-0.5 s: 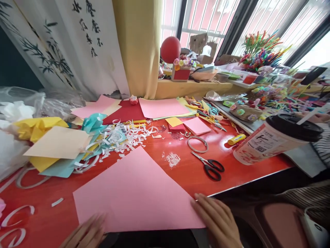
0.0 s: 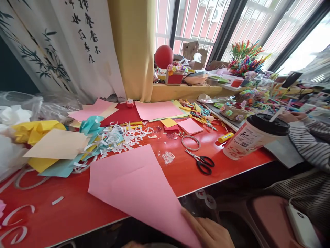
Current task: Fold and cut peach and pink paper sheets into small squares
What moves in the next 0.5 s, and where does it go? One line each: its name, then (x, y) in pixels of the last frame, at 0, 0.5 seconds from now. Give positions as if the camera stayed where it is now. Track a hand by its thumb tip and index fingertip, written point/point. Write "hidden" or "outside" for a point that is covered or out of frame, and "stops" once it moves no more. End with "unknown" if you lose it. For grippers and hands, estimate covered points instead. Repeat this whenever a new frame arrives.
right hand: (191, 241)/(186, 209) (177, 227)/outside

